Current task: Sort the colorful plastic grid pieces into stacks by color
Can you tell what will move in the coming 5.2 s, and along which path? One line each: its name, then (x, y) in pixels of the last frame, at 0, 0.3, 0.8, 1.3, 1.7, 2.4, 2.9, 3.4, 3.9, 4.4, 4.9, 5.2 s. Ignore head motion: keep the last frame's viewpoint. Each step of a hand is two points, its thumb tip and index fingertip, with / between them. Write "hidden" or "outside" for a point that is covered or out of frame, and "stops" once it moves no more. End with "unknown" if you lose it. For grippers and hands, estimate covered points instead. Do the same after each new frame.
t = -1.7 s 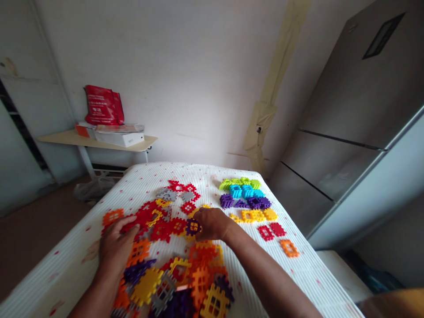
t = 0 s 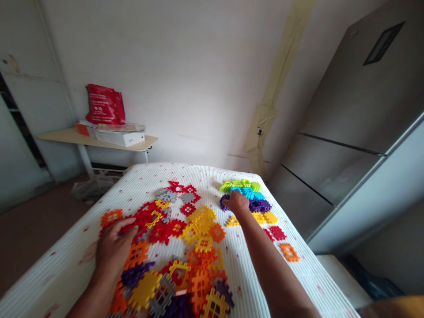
purple triangular grid piece: (144, 268) (144, 268) (144, 268) (144, 268) (146, 261) (175, 220) (168, 225) (167, 229) (245, 201) (240, 204) stops
left hand: (135, 225)/(134, 219) (136, 225)/(134, 219) (132, 225)/(133, 220) (130, 226)/(132, 218) (130, 226)/(133, 219) (163, 231)/(165, 222) (165, 228)/(165, 225) (173, 236)/(175, 231) (166, 230)/(167, 227) stops
right hand: (226, 201)/(231, 197) (225, 202)/(231, 197) (188, 230)/(182, 229) (150, 271)/(147, 267) (159, 260)/(147, 262) (186, 230)/(179, 229) (175, 238)/(167, 235) (170, 241)/(169, 235) (247, 205)/(243, 197) (245, 206)/(241, 201) stops

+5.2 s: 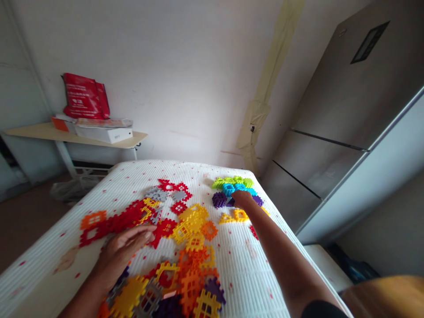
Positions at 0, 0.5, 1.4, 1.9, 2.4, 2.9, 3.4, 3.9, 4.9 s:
purple round window piece: hidden hidden (117, 274) (119, 271) (143, 232) (147, 230) (148, 232) (152, 232) (166, 217)
left hand: (152, 232)/(154, 228) (130, 224)/(132, 221) (108, 224)/(109, 221) (117, 224)/(119, 221) (138, 229)/(140, 224) (145, 229)/(143, 230) (145, 230)/(143, 226) unknown
right hand: (237, 203)/(233, 199) (204, 215)/(196, 214) (136, 267)/(134, 269) (139, 273)/(136, 268) (157, 229)/(150, 231) (158, 231)/(162, 219) (138, 250)/(154, 226) (159, 240)/(152, 219) (169, 228)/(173, 211)

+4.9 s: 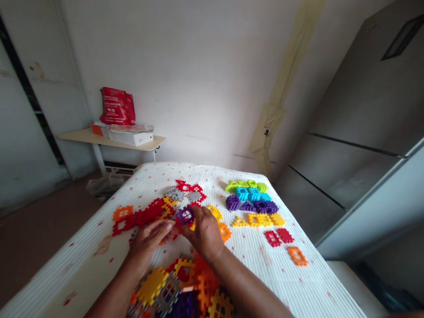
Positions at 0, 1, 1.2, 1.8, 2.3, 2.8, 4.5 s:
purple round window piece: (186, 215) (233, 202) stops
pile of mixed-color grid pieces: (178, 292) (178, 292) (178, 292) (178, 292) (178, 292) (178, 292) (174, 281)
left hand: (171, 224)/(171, 223) (167, 222)/(168, 221) (167, 223)/(168, 222) (167, 223)/(167, 222) (167, 223)/(167, 222) (156, 219)/(156, 217) unknown
right hand: (188, 226)/(191, 211) (235, 201)/(238, 200) (234, 202)/(238, 202) (234, 204)/(238, 201) (234, 204)/(238, 200) (198, 256)/(192, 245) outside/(216, 268)

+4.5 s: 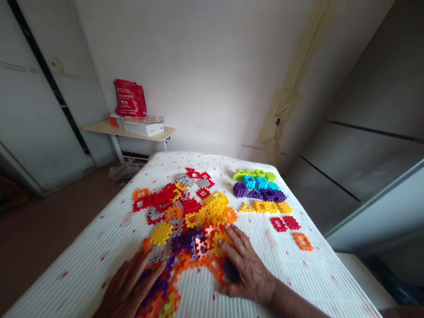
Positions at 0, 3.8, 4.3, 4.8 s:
pile of mixed-color grid pieces: (185, 252) (200, 235) stops
purple square grid piece: hidden (285, 193) (283, 195) (275, 194)
right hand: (222, 291)/(222, 243) (285, 194)/(288, 193) (281, 196)/(285, 194) (280, 184)/(282, 179)

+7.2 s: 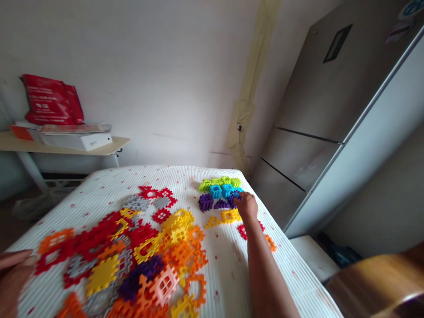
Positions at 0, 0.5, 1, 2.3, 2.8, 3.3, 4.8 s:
purple round gear piece: (132, 282) (132, 282) (132, 282) (134, 280) (130, 261) (131, 258) (205, 201)
right hand: (238, 199)/(239, 196) (236, 203)/(236, 202) (236, 203)/(236, 202) (209, 202)/(208, 198) (147, 263)/(145, 237) (130, 278)/(130, 249) (206, 202)/(209, 201)

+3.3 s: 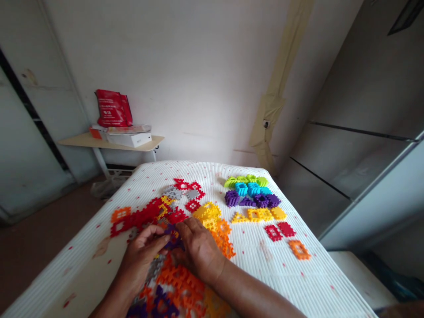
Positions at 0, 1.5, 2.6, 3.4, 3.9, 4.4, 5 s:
purple round gear piece: (173, 237) (231, 197) stops
purple solid square piece: (189, 248) (189, 248) (179, 234) (182, 231) (281, 194) (277, 200) (275, 200)
left hand: (171, 234)/(165, 235) (164, 230)/(163, 229) (167, 234)/(171, 232) (169, 241)/(173, 231) (169, 238)/(172, 225) stops
right hand: (174, 252)/(173, 229) (232, 197)/(236, 197) (208, 208)/(206, 208) (183, 245)/(184, 231) (280, 197)/(283, 194) (277, 203)/(279, 198) (275, 202)/(277, 199)

